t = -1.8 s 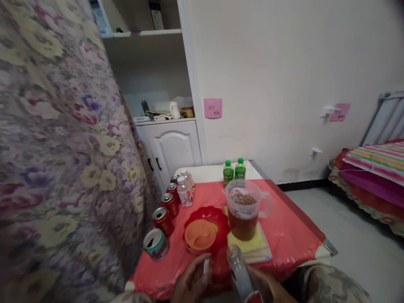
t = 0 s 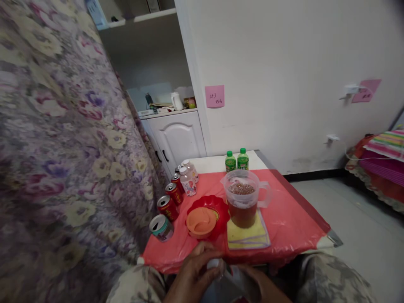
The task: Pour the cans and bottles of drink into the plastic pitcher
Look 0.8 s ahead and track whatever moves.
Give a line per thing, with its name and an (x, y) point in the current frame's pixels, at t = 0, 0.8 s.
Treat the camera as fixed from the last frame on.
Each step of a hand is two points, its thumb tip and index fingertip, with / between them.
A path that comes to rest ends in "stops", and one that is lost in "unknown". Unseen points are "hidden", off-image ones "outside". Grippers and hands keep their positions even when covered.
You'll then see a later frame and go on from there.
left hand: (222, 270)/(228, 260) (215, 270)/(219, 248)

